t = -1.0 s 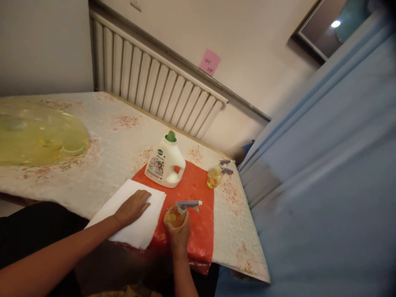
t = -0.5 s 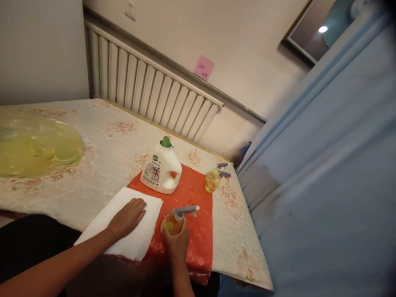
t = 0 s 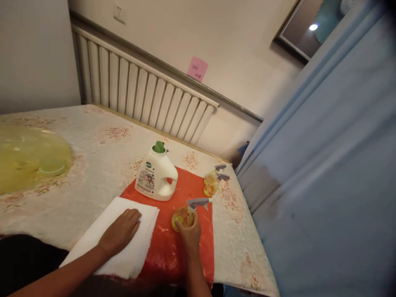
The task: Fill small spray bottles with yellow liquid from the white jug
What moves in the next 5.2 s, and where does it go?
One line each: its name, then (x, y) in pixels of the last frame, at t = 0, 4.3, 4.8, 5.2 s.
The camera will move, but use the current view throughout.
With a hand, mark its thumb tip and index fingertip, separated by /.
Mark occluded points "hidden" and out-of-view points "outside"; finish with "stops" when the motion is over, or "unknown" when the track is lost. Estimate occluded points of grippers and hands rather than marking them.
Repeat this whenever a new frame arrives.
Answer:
grey trigger spray head with tube: hidden (164, 152) (174, 154) (181, 155)

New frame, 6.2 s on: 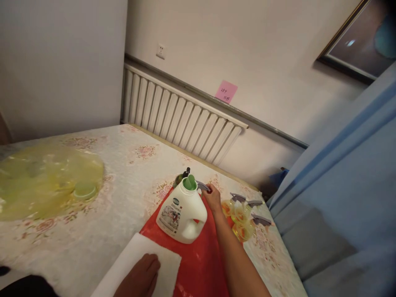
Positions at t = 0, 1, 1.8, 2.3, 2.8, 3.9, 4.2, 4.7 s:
clear pink bottle: hidden hidden hidden hidden (206, 202) outside outside outside
grey trigger spray head with tube: (203, 187) (200, 189) (200, 187) (200, 186) (217, 195) outside outside outside
left hand: (156, 273)/(160, 263) (158, 193)/(160, 190) unknown
right hand: (203, 190)/(203, 188) (191, 188)/(190, 189) (194, 189)/(193, 193) (195, 189)/(194, 190) (213, 197)/(212, 195) outside/(221, 293) outside outside

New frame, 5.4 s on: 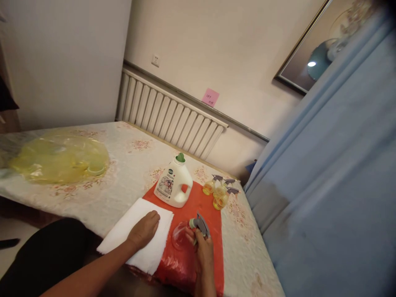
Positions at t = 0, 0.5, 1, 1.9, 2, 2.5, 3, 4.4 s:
clear pink bottle: (181, 235) (182, 234) (182, 235) (181, 235) (182, 234) (181, 233) (180, 230) (171, 231)
grey trigger spray head with tube: (201, 224) (202, 225) (201, 225) (201, 225) (201, 224) (201, 224) (204, 220) (222, 223)
left hand: (158, 220)/(159, 224) (158, 220)/(159, 224) (158, 220)/(159, 224) (158, 221)/(159, 225) (158, 221)/(159, 224) (158, 221)/(159, 224) (163, 222)/(165, 214) (165, 248)/(170, 218)
right hand: (195, 226)/(194, 223) (195, 226)/(194, 223) (196, 227)/(195, 224) (195, 227)/(194, 223) (195, 226)/(194, 223) (195, 226)/(194, 222) (199, 223)/(198, 221) (217, 226)/(216, 224)

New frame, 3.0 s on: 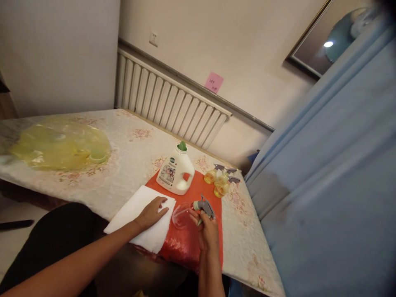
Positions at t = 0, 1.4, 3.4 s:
clear pink bottle: (182, 215) (173, 216) (167, 189)
grey trigger spray head with tube: (205, 207) (223, 210) (201, 204)
left hand: (166, 208)/(167, 201) (168, 231)/(172, 204) (160, 200)/(165, 180)
right hand: (200, 210)/(199, 208) (218, 213)/(217, 211) (202, 203)/(203, 208)

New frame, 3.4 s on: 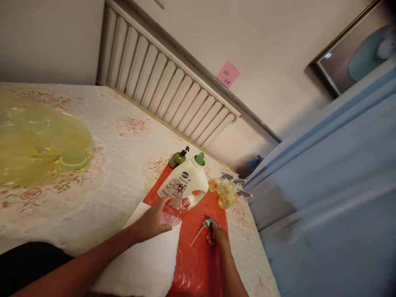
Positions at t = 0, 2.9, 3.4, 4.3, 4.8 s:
clear pink bottle: (175, 210) (172, 203) (172, 200) stops
white jug with green spout: (185, 183) (185, 178) (205, 167) (221, 211) (223, 219)
left hand: (166, 224)/(172, 197) (167, 218)/(170, 192) (170, 212)/(170, 189) (166, 212)/(169, 188) (165, 209)/(169, 187)
right hand: (211, 221)/(212, 228) (197, 184)/(198, 183) (218, 173)/(218, 171) (233, 198)/(232, 200) (235, 203)/(230, 203)

